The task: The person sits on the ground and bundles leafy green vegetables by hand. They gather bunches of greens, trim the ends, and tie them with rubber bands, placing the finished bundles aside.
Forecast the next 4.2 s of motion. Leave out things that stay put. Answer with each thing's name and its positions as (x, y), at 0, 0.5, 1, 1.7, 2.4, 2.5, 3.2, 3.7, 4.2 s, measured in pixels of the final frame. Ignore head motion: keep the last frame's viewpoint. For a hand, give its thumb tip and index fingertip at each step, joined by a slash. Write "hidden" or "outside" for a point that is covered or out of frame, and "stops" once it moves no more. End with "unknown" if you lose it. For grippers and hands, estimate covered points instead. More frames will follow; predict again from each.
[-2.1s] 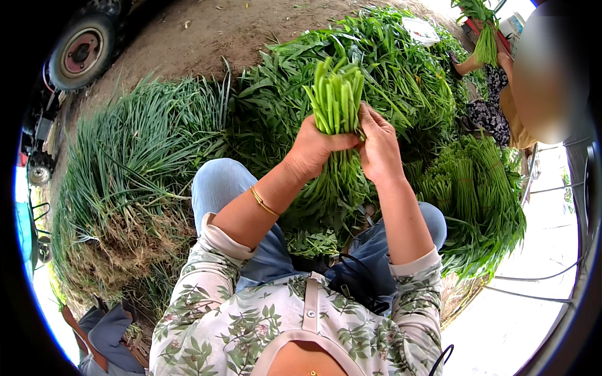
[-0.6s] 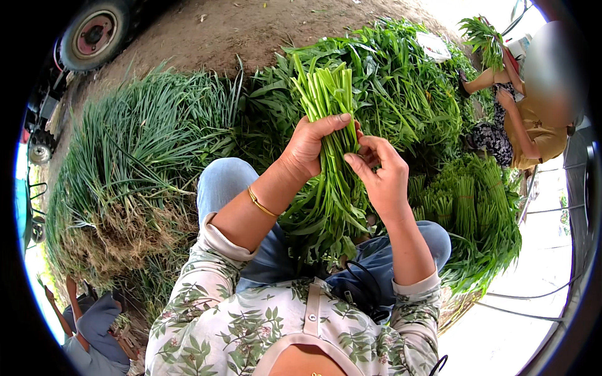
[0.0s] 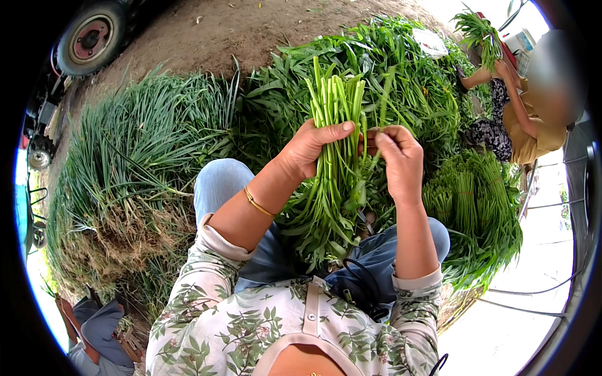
bunch of water spinach: (336, 160) (339, 161) (340, 160) (336, 158) (334, 155) (333, 154) (343, 154) (347, 147) (342, 148)
left hand: (350, 122)/(355, 124) (336, 114)/(357, 122) (354, 134)/(362, 122) (346, 130)/(350, 117) (348, 122)/(347, 106) (350, 126)/(345, 106) (352, 130)/(353, 107) (376, 129)/(357, 97) (365, 134)/(361, 111)
right hand: (379, 134)/(377, 136) (351, 153)/(364, 153) (365, 141)/(365, 141) (356, 141)/(356, 138) (348, 149)/(347, 139) (348, 152)/(346, 144) (387, 112)/(362, 119) (375, 127)/(346, 115) (370, 116)/(337, 115)

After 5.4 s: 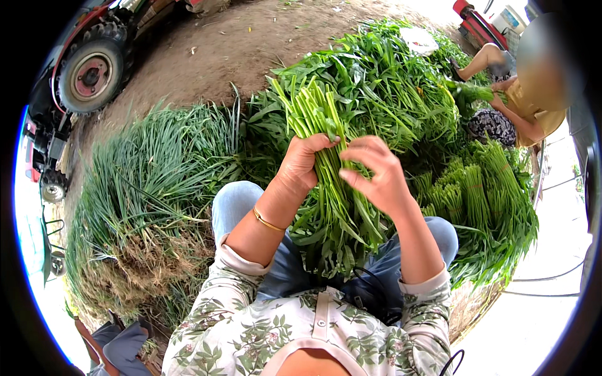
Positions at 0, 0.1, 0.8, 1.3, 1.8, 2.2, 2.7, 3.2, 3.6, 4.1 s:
bunch of water spinach: (331, 174) (332, 175) (335, 167) (331, 169) (355, 181) (366, 189) (346, 168) (341, 179) (288, 156) (240, 134)
left hand: (334, 139)/(338, 129) (337, 140)/(339, 129) (353, 156)/(350, 136) (345, 145)/(344, 130) (295, 105)/(292, 88) (297, 101)/(290, 102) (362, 148)/(339, 120) (356, 170)/(360, 145) (260, 121)/(256, 93) (232, 98)/(218, 78)
right hand: (349, 165)/(348, 153) (347, 176)/(344, 164) (405, 122)/(406, 121) (367, 151)/(384, 116) (344, 198)/(344, 178) (358, 205)/(357, 183) (337, 189)/(356, 166) (357, 156)/(361, 143) (477, 159)/(472, 151) (456, 319)/(459, 320)

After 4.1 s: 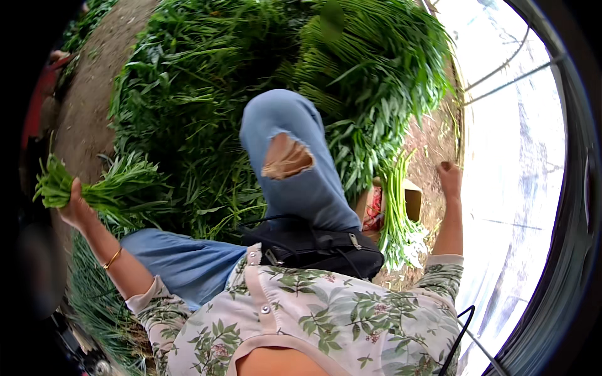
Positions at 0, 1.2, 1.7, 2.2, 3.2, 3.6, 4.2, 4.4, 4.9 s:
bunch of water spinach: (102, 192) (126, 168) (135, 173) (147, 193) (114, 221) (130, 198) (152, 159) (196, 159) (231, 158)
bunch of thick-stemmed water spinach: (399, 211) (463, 177) hidden (74, 140) (80, 187) (104, 174) hidden hidden hidden
left hand: (75, 179)/(60, 178) (98, 157)/(89, 148) (159, 179)/(131, 132) (183, 196)/(173, 166) (103, 200)/(91, 163) (113, 177)/(106, 145) (166, 182)/(139, 121) (221, 195)/(177, 120) (266, 172)/(243, 116)
right hand: (435, 164)/(441, 163) (470, 160)/(470, 137) unknown

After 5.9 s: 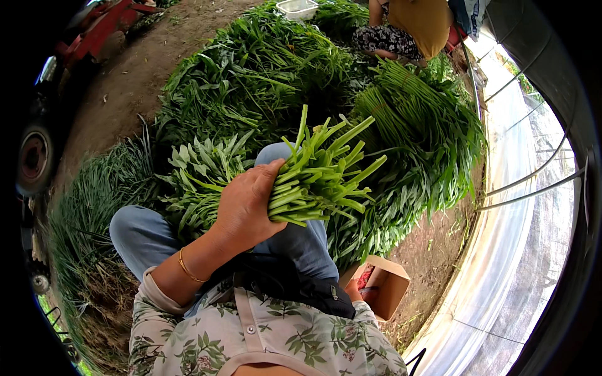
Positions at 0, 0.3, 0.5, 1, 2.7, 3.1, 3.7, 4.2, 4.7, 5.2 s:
bunch of water spinach: (266, 184) (260, 184) (262, 186) (245, 183) (234, 183) (233, 181) (232, 178) (237, 182) (248, 179) (177, 152)
red rubber band: hidden hidden hidden hidden (264, 141) (298, 189) (253, 181) (251, 192) (247, 171) (163, 140)
left hand: (287, 211)/(285, 160) (285, 208)/(281, 161) (289, 211)/(284, 163) (292, 206)/(284, 161) (281, 197)/(276, 165) (275, 197)/(270, 164) (265, 198)/(261, 162) (269, 194)/(262, 159) (262, 192)/(264, 152) (183, 151)/(182, 112)
right hand: (339, 281)/(344, 276) (343, 284)/(348, 283) (353, 284)/(359, 285) (374, 279)/(377, 277) (242, 117)/(241, 113) (341, 241)/(348, 175) (354, 203)/(350, 222) (287, 278)/(255, 252) (302, 210)/(312, 172) (185, 170)/(193, 124)

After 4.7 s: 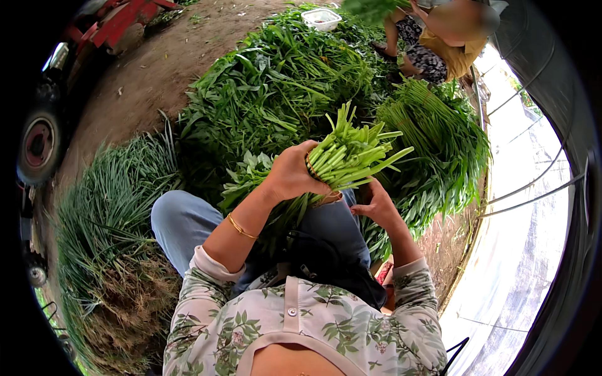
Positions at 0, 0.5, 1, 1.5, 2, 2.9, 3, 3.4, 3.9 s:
bunch of water spinach: (312, 175) (259, 142) (243, 135) (234, 127) (224, 121) stops
red rubber band: (311, 167) (243, 128) (240, 115) (223, 99) (213, 97) (206, 100) (205, 101) (212, 101) (211, 102)
left hand: (325, 187)/(327, 152) (270, 141)/(266, 105) (252, 127)/(255, 87) (237, 105)/(240, 81) (233, 97)/(227, 79) (221, 93)/(221, 81) (221, 93)/(217, 82) (227, 91)/(218, 83) (230, 91)/(212, 85)
right hand: (348, 207)/(357, 173) (268, 160)/(279, 118) (240, 157)/(263, 73) (252, 93)/(242, 79) (245, 102)/(252, 87) (246, 111)/(243, 102) (259, 99)/(255, 91) (229, 112)/(237, 104) (235, 141)/(235, 132)

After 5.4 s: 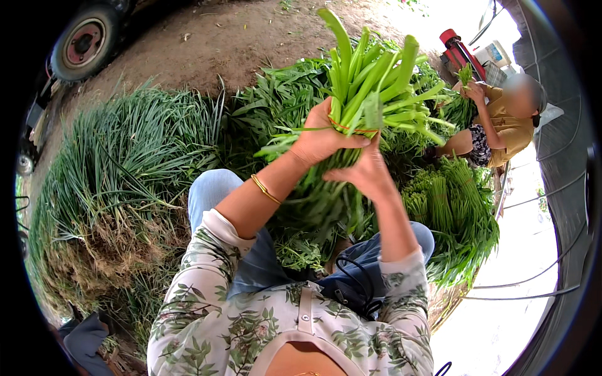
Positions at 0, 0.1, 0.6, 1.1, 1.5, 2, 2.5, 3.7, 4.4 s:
bunch of water spinach: (346, 150) (346, 151) (342, 155) (336, 155) (335, 156) (353, 161) (341, 150) (334, 146) (331, 151)
red rubber band: (351, 129) (352, 130) (343, 125) (338, 122) (336, 122) (363, 134) (338, 117) (362, 110) hidden
left hand: (365, 142)/(356, 105) (370, 143)/(357, 102) (354, 151)/(350, 110) (349, 147)/(344, 108) (348, 144)/(334, 98) (367, 172)/(353, 87) (360, 145)/(346, 100) (348, 131)/(330, 95) (343, 155)/(352, 108)
right hand: (341, 163)/(360, 117) (347, 145)/(348, 117) (335, 163)/(356, 122) (404, 106)/(411, 101) (421, 97)/(429, 87) (384, 110)/(383, 90) (352, 126)/(371, 111) (345, 147)/(380, 102) (332, 147)/(361, 98)

